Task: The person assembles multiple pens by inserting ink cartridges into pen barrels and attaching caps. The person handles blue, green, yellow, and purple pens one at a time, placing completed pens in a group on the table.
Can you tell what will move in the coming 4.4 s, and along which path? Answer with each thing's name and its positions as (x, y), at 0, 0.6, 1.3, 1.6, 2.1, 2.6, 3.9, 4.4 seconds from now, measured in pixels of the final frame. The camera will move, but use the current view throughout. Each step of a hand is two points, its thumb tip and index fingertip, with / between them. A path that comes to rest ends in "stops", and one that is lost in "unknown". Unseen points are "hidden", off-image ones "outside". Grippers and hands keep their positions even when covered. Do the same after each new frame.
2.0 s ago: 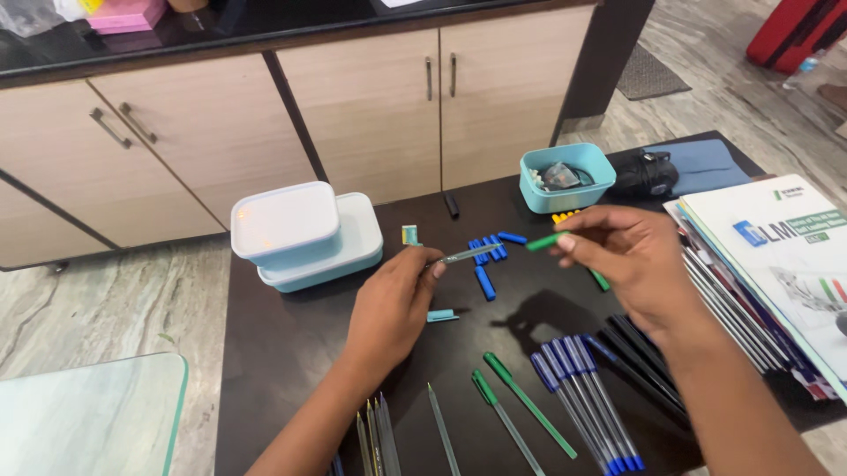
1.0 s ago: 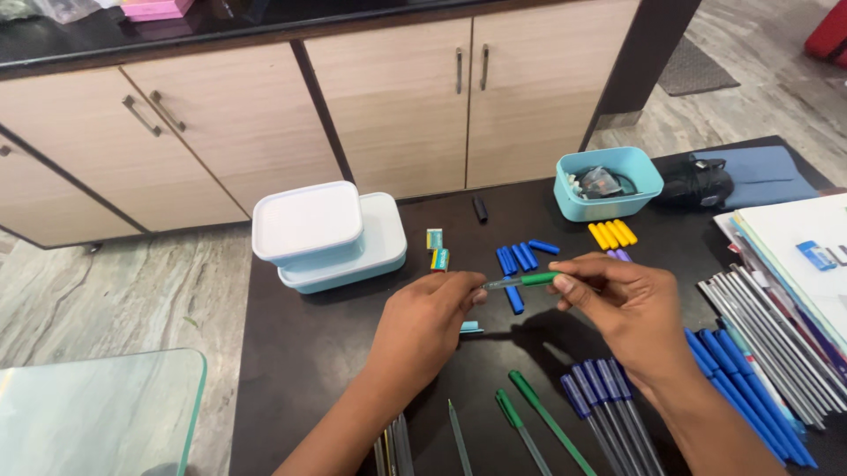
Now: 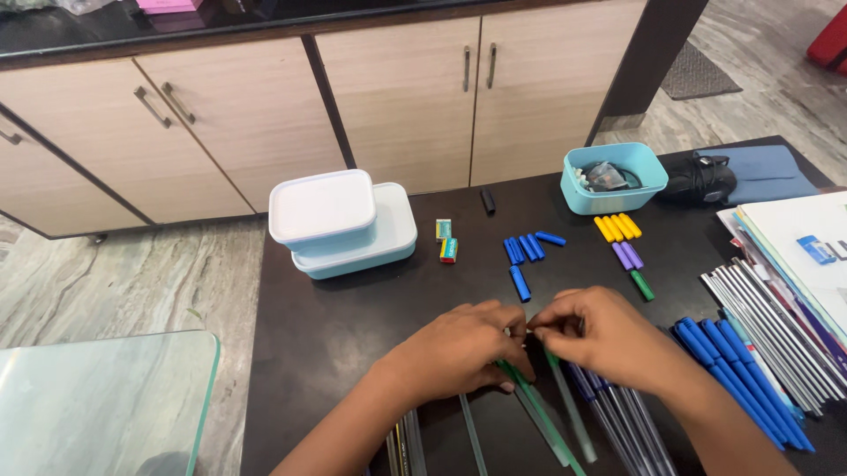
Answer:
green pen cap: (551, 357) (544, 363) (537, 369) (537, 369) (537, 369) (537, 369) (537, 369) hidden
clear pen barrel (green pen): (471, 434) (471, 434) (506, 287) (505, 262) (500, 259) (518, 267) (516, 273) (548, 400)
green pen cap: (642, 284) (642, 284) hidden hidden hidden (568, 251) (551, 263) (540, 340)
clear pen with green cap: (536, 420) (541, 442) (519, 408) stops
solid green pen: (545, 418) (554, 448) (532, 414) stops
left hand: (510, 399)/(528, 380) (495, 303)/(490, 292) (500, 290)/(507, 289) (481, 277)/(479, 280) (477, 272)/(476, 270) (492, 279)/(488, 270) (497, 282)/(496, 273) (529, 311)/(504, 323)
right hand: (542, 339)/(534, 328) (504, 400)/(486, 383) (532, 306)/(517, 289) (611, 270)/(630, 255) (619, 287)/(618, 266) (594, 257)/(589, 235) (576, 270)/(572, 253) (548, 323)/(533, 314)

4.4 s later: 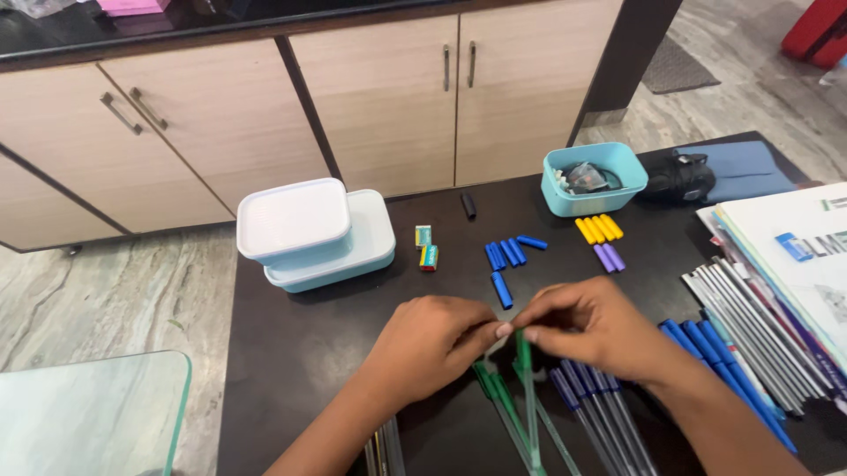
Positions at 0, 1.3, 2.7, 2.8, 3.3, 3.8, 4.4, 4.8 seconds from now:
clear pen barrel (green pen): (556, 440) (544, 425) (547, 441) stops
clear pen barrel (green pen): (532, 416) (523, 437) (533, 442) (533, 443) (538, 437) stops
green pen cap: (523, 354) (503, 396) (509, 399) (511, 400) (518, 394) stops
clear pen with green cap: (504, 419) (503, 438) (516, 446) (517, 449) (516, 432) stops
solid green pen: (516, 423) (513, 437) (524, 442) (525, 443) (525, 426) stops
clear pen barrel (purple pen): (395, 457) (395, 457) (395, 457) (395, 457) (395, 457) (395, 457) (433, 473) (435, 463)
left hand: (509, 329)/(484, 340) (486, 433)/(498, 381) (507, 461)/(537, 392) (508, 461)/(539, 394) (510, 425)/(532, 374) (329, 418)/(325, 402) (323, 417)/(317, 401) (357, 370)/(352, 355)
right hand: (530, 337)/(515, 328) outside/(558, 449) (646, 389)/(669, 367) (636, 401)/(650, 373) (568, 440)/(564, 409) outside outside outside

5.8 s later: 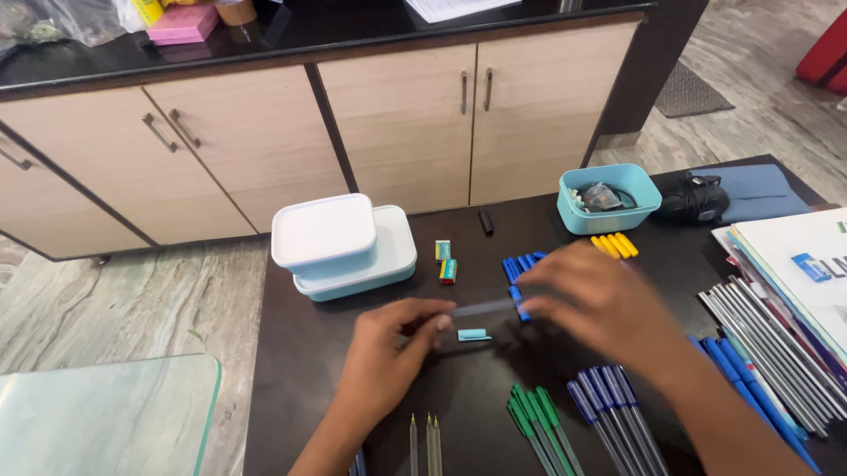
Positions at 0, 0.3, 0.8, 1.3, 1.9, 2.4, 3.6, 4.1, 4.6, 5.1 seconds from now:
clear pen barrel (purple pen): (482, 308) (449, 277) (458, 280) (478, 291) (482, 291) (479, 301) (508, 469) (498, 464) stops
purple pen cap: (632, 277) (632, 277) (630, 274) (536, 271) (540, 271) (528, 285) (489, 425) stops
clear pen barrel (yellow pen): (413, 446) (413, 446) (413, 446) (413, 446) (413, 446) (413, 446) (413, 446) outside (425, 405) (473, 319)
left hand: (444, 320)/(452, 302) (409, 300)/(411, 283) (417, 301)/(421, 286) (430, 304)/(438, 289) (430, 304)/(438, 289) (437, 313)/(444, 297) (430, 354)/(431, 336) (419, 337)/(419, 325) (408, 307)/(436, 303) (463, 345)/(460, 329)
right hand: (530, 309)/(532, 284) (642, 275)/(640, 262) (635, 288)/(635, 264) (548, 280)/(544, 255) (561, 273)/(553, 253) (548, 287)/(540, 270) (470, 417)/(468, 405) outside/(405, 469) (455, 394)/(446, 384) (591, 249)/(595, 235)

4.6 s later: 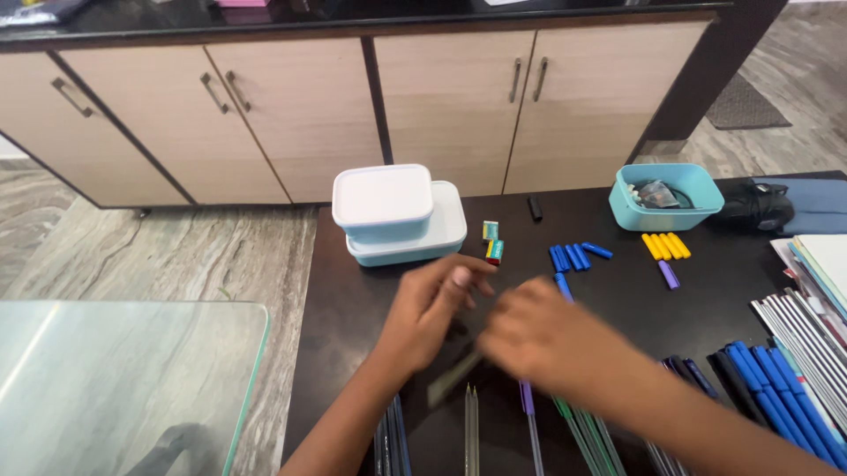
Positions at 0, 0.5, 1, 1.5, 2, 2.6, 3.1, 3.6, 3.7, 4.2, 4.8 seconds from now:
clear pen barrel (yellow pen): (454, 377) (517, 295) (511, 286) (526, 294) (530, 298) (519, 308) (506, 372) (504, 435) (499, 436) (508, 447) (511, 431)
clear pen barrel (yellow pen): (475, 432) (475, 432) (475, 432) (475, 432) (475, 432) (475, 432) (475, 432) (475, 432) (475, 432) outside (462, 433)
yellow pen cap: (679, 245) (682, 243) (685, 241) (624, 257) (565, 282) (544, 302) (544, 318) (510, 369) (505, 368) (510, 382) (512, 372)
left hand: (468, 268)/(491, 269) (514, 312)/(512, 298) (511, 302)/(508, 288) (520, 307)/(519, 294) (522, 309)/(522, 293) (524, 311)/(521, 300) (525, 341)/(501, 344) (487, 469)/(445, 451) (485, 457)/(446, 446) (496, 448)/(444, 439) (450, 395)/(435, 392)
right hand: (503, 358)/(495, 348) (647, 236)/(651, 222) (692, 254)/(694, 240) (646, 263)/(639, 240) (590, 283)/(586, 264) (574, 306)/(569, 290) (573, 314)/(562, 301) (529, 365)/(519, 356) (520, 366)/(512, 359) (513, 375)/(509, 364) (694, 252)/(690, 241)

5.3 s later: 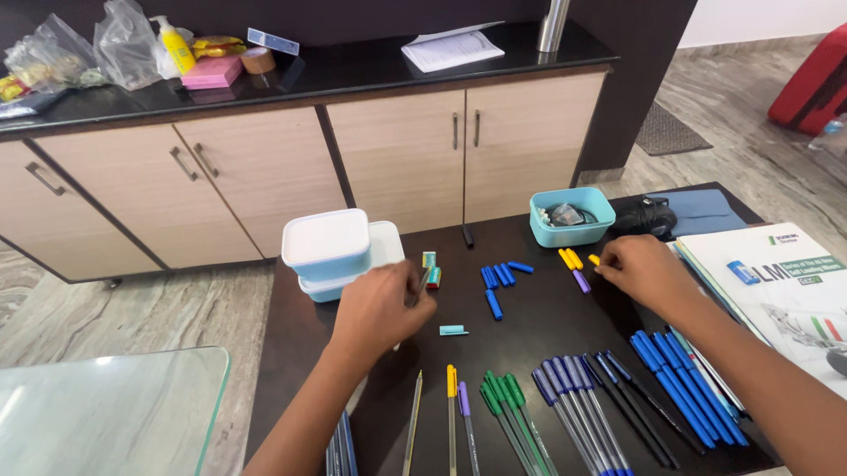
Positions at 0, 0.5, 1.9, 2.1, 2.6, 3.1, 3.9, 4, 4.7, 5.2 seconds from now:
clear pen barrel (yellow pen): (422, 283) (450, 291) (477, 320) (484, 351) (486, 361) (451, 415) (436, 438) (435, 440) (428, 433) (428, 433)
yellowish pen barrel: (413, 423) (413, 423) (413, 423) (413, 423) (413, 427) (405, 326) (394, 309) (393, 308) (407, 280) (417, 280)
yellow pen cap: (596, 260) (522, 250) (497, 298) (512, 296) (506, 306) (453, 354) (431, 376) stops
left hand: (426, 299)/(407, 296) (442, 298)/(433, 287) (457, 308)/(450, 302) (441, 308)/(430, 316) (410, 391)/(394, 383) (402, 303)/(387, 304) (389, 284)/(380, 285) (391, 283)/(382, 280) (407, 280)/(395, 279) (417, 281)/(405, 278)
right hand: (600, 271)/(604, 261) (533, 253)/(531, 235) (510, 290)/(505, 277) (519, 290)/(512, 274) (514, 296)/(504, 281) (455, 339)/(446, 334) (442, 363)/(420, 363) (443, 362)/(420, 363) (602, 260)/(584, 250) (573, 257)/(566, 234)

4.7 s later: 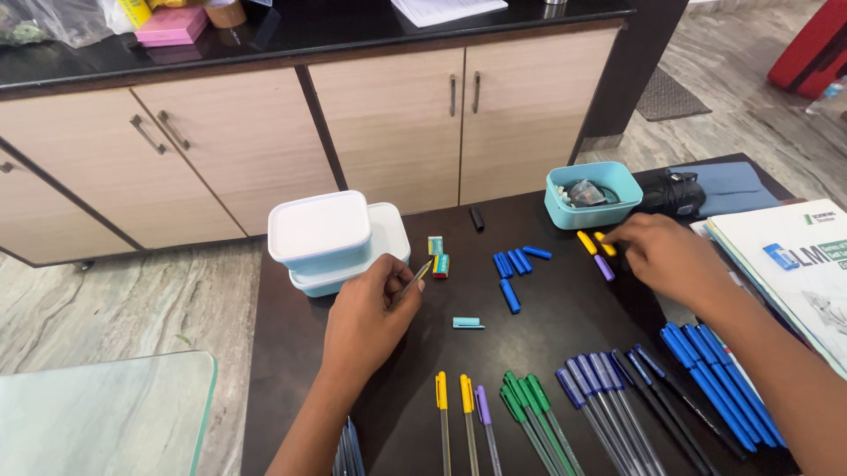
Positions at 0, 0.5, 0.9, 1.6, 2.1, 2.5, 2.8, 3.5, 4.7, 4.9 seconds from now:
yellowish pen barrel: (416, 278) (428, 277) (443, 293) (454, 304) (466, 312) (428, 422) (441, 459) outside stops
yellow pen cap: (605, 243) (600, 239) (506, 268) (490, 287) (490, 295) (437, 354) (435, 391) (435, 416) stops
blue pen barrel: (338, 475) (338, 475) (338, 475) (338, 475) (338, 475) (338, 475) (338, 475) outside (426, 288) (439, 296)
left hand: (422, 284)/(406, 283) (433, 286)/(418, 281) (455, 300)/(444, 290) (467, 307)/(454, 302) (480, 315)/(459, 312) (449, 389)/(424, 390) (449, 422)/(425, 408) outside (418, 298)/(410, 280) (429, 304)/(423, 287)
right hand: (633, 251)/(612, 239) (603, 248)/(595, 222) (523, 274)/(518, 256) (512, 290)/(504, 275) (511, 297)/(503, 281) (515, 300)/(504, 291) (518, 299)/(506, 291) (565, 274)/(551, 265) (550, 267)/(554, 260) (533, 271)/(529, 235)

